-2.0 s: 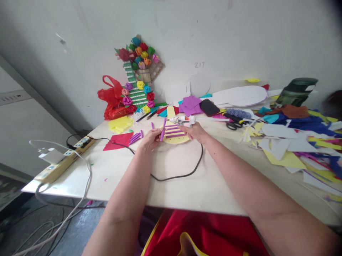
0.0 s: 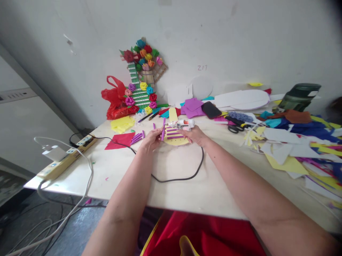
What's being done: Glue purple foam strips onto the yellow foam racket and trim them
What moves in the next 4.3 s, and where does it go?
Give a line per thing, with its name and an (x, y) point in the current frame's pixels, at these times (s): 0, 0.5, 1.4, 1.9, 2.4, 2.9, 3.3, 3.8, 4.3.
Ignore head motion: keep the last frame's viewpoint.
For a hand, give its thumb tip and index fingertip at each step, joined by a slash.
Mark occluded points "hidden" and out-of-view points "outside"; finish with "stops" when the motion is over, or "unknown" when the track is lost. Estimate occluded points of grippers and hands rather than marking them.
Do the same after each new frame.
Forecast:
white hot glue gun: (184, 124) (184, 124) (182, 125) (181, 127) (180, 128) stops

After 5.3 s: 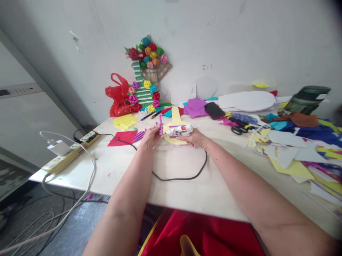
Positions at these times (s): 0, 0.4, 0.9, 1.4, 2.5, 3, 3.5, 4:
white hot glue gun: (181, 130) (191, 123) (202, 112) (207, 110) (202, 111) stops
purple foam strip: (161, 125) (159, 124) (164, 117) hidden (178, 121) stops
left hand: (161, 126)/(162, 125) (159, 124)/(160, 123) (166, 118)/(164, 119) unknown
right hand: (177, 140)/(182, 140) (183, 131)/(187, 134) (196, 114)/(195, 119) (200, 112)/(200, 115) (195, 114)/(196, 115) stops

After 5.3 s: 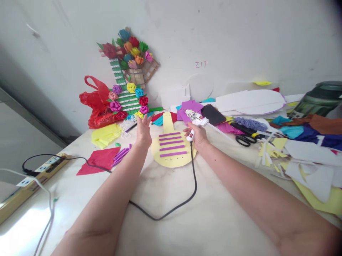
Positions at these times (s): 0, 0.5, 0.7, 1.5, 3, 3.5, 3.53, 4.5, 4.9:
white hot glue gun: (196, 119) (187, 121) stops
left hand: (137, 116)/(149, 113) (147, 117)/(157, 113) (153, 120)/(161, 116) (166, 128)/(168, 121) (161, 130)/(159, 127) (170, 132)/(174, 131) (170, 132)/(174, 130) (158, 129)/(166, 130) (157, 128)/(165, 130)
right hand: (187, 123)/(188, 125) (182, 125)/(180, 125) (181, 126)/(178, 126) stops

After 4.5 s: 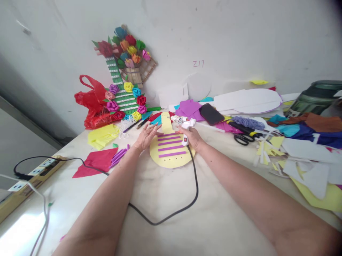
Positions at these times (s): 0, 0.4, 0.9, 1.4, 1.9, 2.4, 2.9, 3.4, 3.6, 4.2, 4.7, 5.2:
white hot glue gun: (184, 122) (184, 122) (191, 120) (200, 120) (204, 126) (207, 138) (205, 143) (209, 147) stops
purple foam strip: (142, 138) (142, 138) (142, 138) (143, 144) (138, 137) (149, 139) (173, 141) (183, 137) (186, 139) (173, 144) (161, 149) (164, 152)
black-handled scissors: (241, 137) (241, 137) (241, 137) (241, 137) (241, 137) (241, 137) (241, 137) (240, 136) (238, 136) (227, 142) (223, 132) (202, 145)
left hand: (157, 129)/(164, 130) (155, 128)/(164, 129) (133, 113)/(136, 119) (146, 138)/(140, 140) (142, 134)/(139, 137) (152, 136)/(151, 134) (175, 142)/(176, 138) (183, 142)/(183, 138) (185, 142)/(185, 138) (175, 146)/(176, 141) (162, 146)/(165, 140) (164, 153)/(167, 138)
right hand: (180, 127)/(177, 128) (180, 128)/(177, 128) (185, 123)/(183, 124) (194, 120)/(191, 124) (195, 127)/(195, 132) (201, 141)/(209, 138) (201, 146)/(205, 138) (245, 136)/(245, 135) (242, 139)/(242, 138) (226, 146)/(227, 138) (220, 139)/(216, 130) (195, 144)/(194, 141)

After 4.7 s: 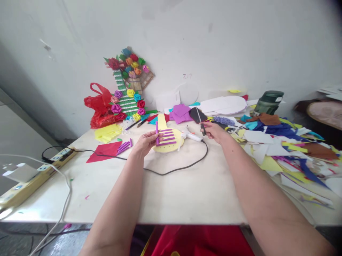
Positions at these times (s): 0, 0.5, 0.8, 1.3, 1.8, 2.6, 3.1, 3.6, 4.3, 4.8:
purple foam strip: (157, 134) (159, 136) (160, 137) (161, 139) (163, 140) (162, 141) (156, 141) (146, 132) (143, 131) (139, 131)
black-handled scissors: (202, 125) (185, 131) (181, 134) (178, 137) (177, 138) (176, 138) (176, 137) (189, 135) (205, 133) (205, 133)
left hand: (158, 135)/(160, 132) (159, 139)/(162, 130) (160, 140)/(163, 131) (162, 142)/(165, 132) (162, 144)/(167, 135) (161, 144)/(166, 136) (156, 142)/(160, 135) (148, 134)/(148, 130) (146, 132)/(145, 130) (141, 130)/(141, 129)
right hand: (201, 131)/(199, 125) (181, 132)/(181, 131) (178, 137)/(179, 139) (177, 141)/(177, 141) (174, 143)/(175, 142) stops

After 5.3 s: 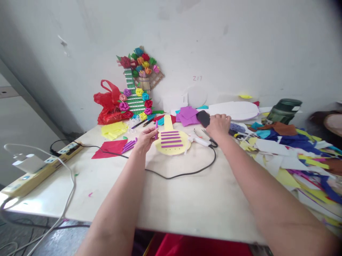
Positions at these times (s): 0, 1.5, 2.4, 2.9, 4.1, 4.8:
purple foam strip: (157, 129) (168, 130) stops
left hand: (159, 131)/(158, 129) (162, 130)/(161, 129) (162, 130)/(160, 131) (161, 128)/(160, 131) (154, 119)/(154, 124) (159, 126)/(158, 128)
right hand: (210, 122)/(210, 119) (172, 130)/(171, 130) (175, 129)/(173, 130) (174, 129)/(173, 130) (175, 124)/(175, 125) (174, 129)/(173, 130)

